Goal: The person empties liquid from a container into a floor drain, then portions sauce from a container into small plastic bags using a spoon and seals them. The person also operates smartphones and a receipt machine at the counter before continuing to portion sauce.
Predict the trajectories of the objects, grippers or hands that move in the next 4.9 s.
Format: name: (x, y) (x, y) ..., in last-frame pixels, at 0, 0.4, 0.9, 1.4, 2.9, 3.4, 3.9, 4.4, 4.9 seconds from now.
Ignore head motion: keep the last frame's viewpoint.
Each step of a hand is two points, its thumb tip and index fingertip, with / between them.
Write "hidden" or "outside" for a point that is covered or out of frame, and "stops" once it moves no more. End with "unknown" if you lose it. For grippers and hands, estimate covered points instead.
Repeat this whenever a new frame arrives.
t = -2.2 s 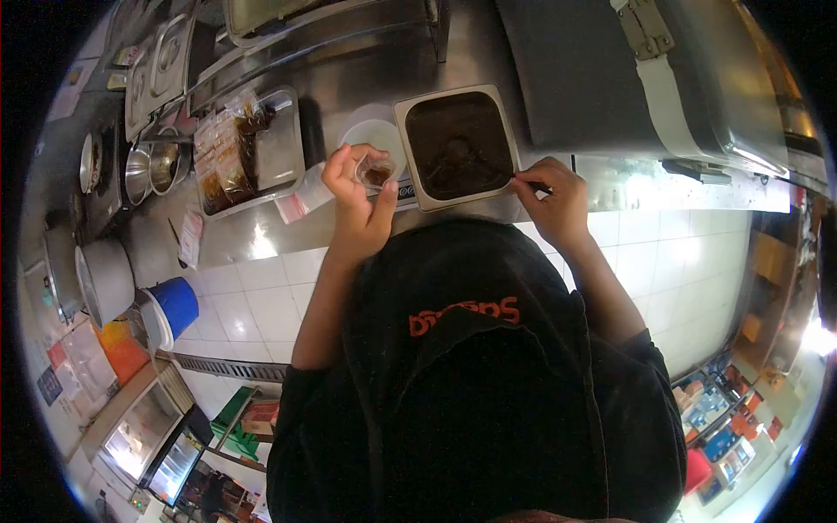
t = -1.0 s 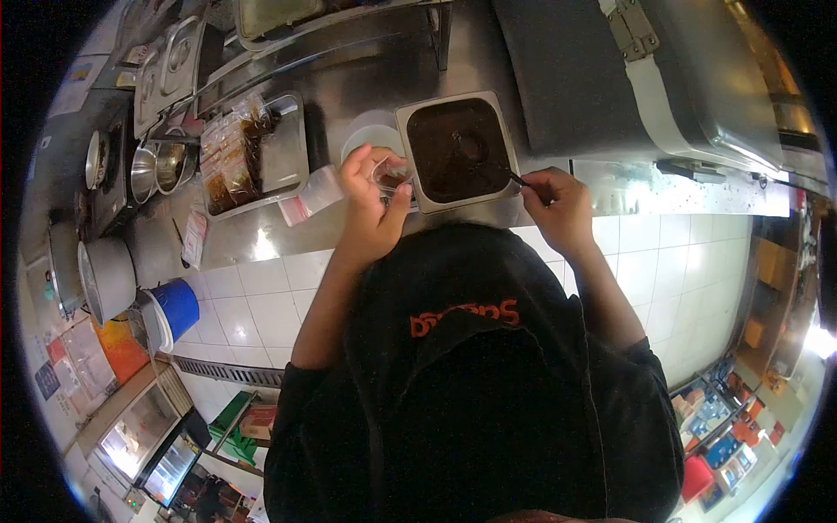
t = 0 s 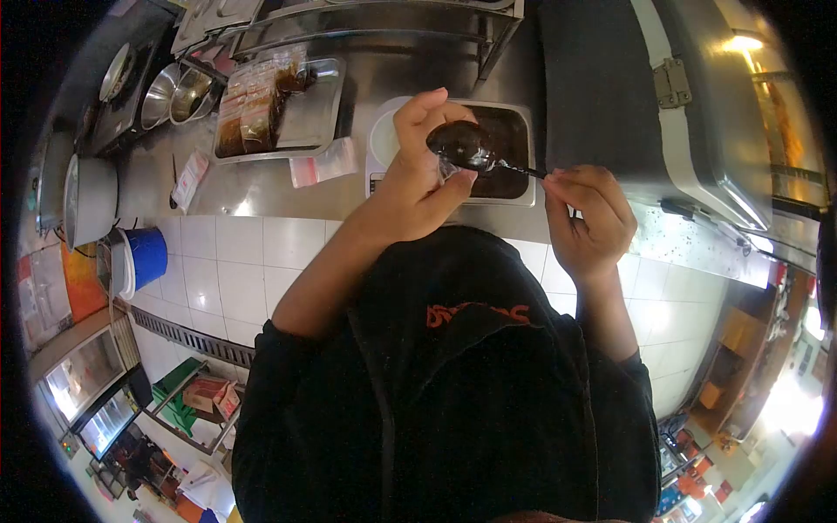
long black-handled spoon: (502, 163) (503, 152) hidden hidden (533, 199) stops
small zip bag of brown sauce: (452, 167) (450, 150) (444, 164) (427, 166) (226, 132) (209, 109) (230, 109) (252, 98) (275, 89)
small zip bag of brown sauce: (296, 72) (296, 72) (296, 72) (296, 72) (296, 72) (286, 79) (282, 79) (277, 78) (269, 61)
left hand: (471, 170)/(442, 89) (458, 164)/(433, 98) (443, 187)/(441, 111) (425, 182)/(438, 161) (211, 117)/(217, 124) (207, 96)/(204, 88) (227, 102)/(227, 97) (270, 123)/(275, 107) (281, 133)/(288, 118)
right hand: (551, 184)/(554, 182) (539, 184)/(542, 176) (517, 175)/(499, 155) (437, 137)/(423, 89) (252, 120)/(248, 91) (288, 68)/(298, 62) (282, 67)/(292, 67) (278, 70)/(284, 70) (279, 81)/(283, 82)

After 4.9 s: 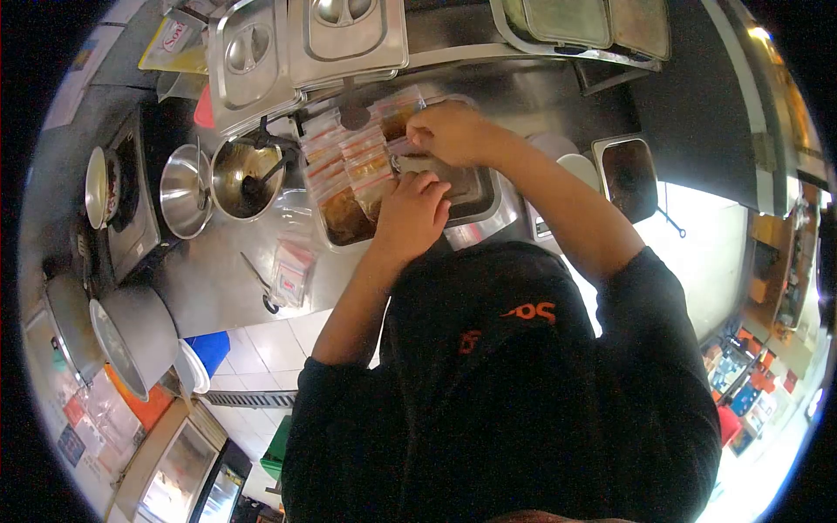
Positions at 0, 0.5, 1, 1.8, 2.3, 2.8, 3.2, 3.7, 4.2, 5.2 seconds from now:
small zip bag of brown sauce: (394, 147) (411, 130) (404, 127) stops
small clear zip bag: hidden hidden (500, 213) (557, 208) (550, 254) (560, 256) (585, 237) (583, 250) (582, 245) (549, 273)
left hand: (446, 204)/(445, 185) (430, 168)/(422, 153) (487, 225)/(486, 215) (541, 226)/(532, 221) (540, 249)/(528, 245) (545, 273)/(526, 273) (564, 272)/(537, 270) (580, 303)/(537, 283) (570, 289)/(536, 275) (565, 280)/(553, 263)
right hand: (417, 141)/(417, 140) (407, 111)/(408, 111) (531, 240)/(522, 226) (577, 291)/(574, 276) (552, 271)/(550, 270) (553, 294)/(557, 286) (571, 282)/(570, 272) (556, 290)/(560, 286) (562, 298)/(562, 282) (558, 285)/(562, 283)

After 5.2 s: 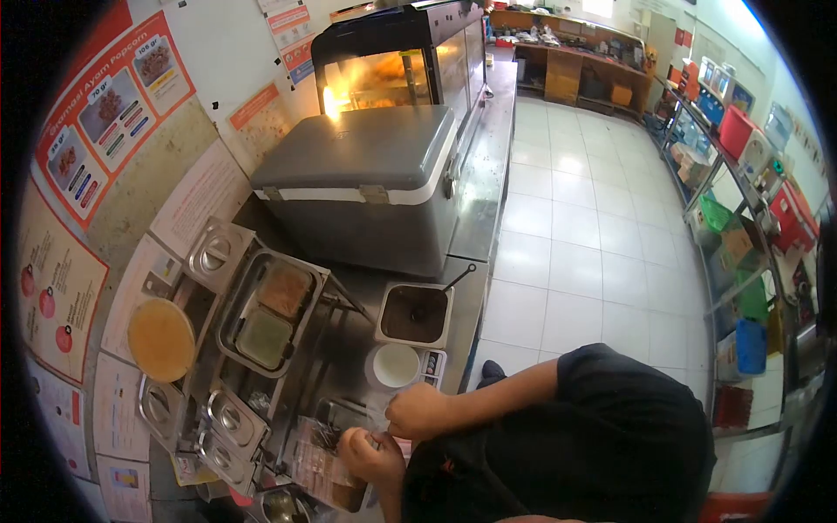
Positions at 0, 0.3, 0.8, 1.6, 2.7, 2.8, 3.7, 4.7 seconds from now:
long black-handled spoon: (447, 288) (447, 288) (447, 288) (447, 288) (435, 299) (436, 299) (419, 304) (446, 299)
small clear zip bag: (375, 433) (383, 429) (385, 410) (409, 317) (394, 354) (395, 356) (398, 357) (408, 341)
left hand: (378, 428)/(365, 430) (382, 422)/(375, 426) (382, 412)/(371, 392) (424, 317)/(370, 310) (404, 346)/(393, 359) (407, 347)/(393, 362) (407, 352)/(378, 352) (419, 338)/(391, 335)
right hand: (395, 429)/(408, 422) (404, 438)/(402, 426) (416, 403)/(408, 393) (415, 311)/(426, 318) (443, 290)/(433, 289) (444, 289)/(437, 289) (426, 291)/(423, 292) (450, 285)/(449, 285)

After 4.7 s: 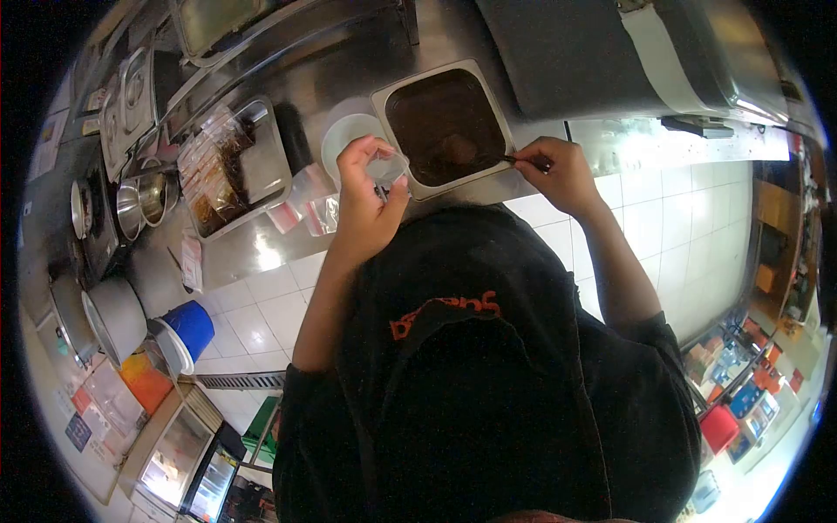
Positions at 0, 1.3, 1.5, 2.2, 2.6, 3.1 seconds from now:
long black-handled spoon: (500, 157) (462, 153) (458, 144) (490, 147) (504, 149) (504, 149)
small clear zip bag: (385, 169) (401, 170) (402, 166) (329, 192) (222, 176) hidden
left hand: (403, 178)/(374, 138) (424, 166)/(363, 117) (423, 170)/(364, 117) (347, 174)/(297, 137) (243, 178)/(205, 159) (287, 237)/(255, 110)
right hand: (521, 164)/(521, 160) (507, 167)/(509, 170) (501, 169)/(503, 166) (489, 179)/(481, 148) (515, 261)/(514, 250) (555, 326)/(562, 318)

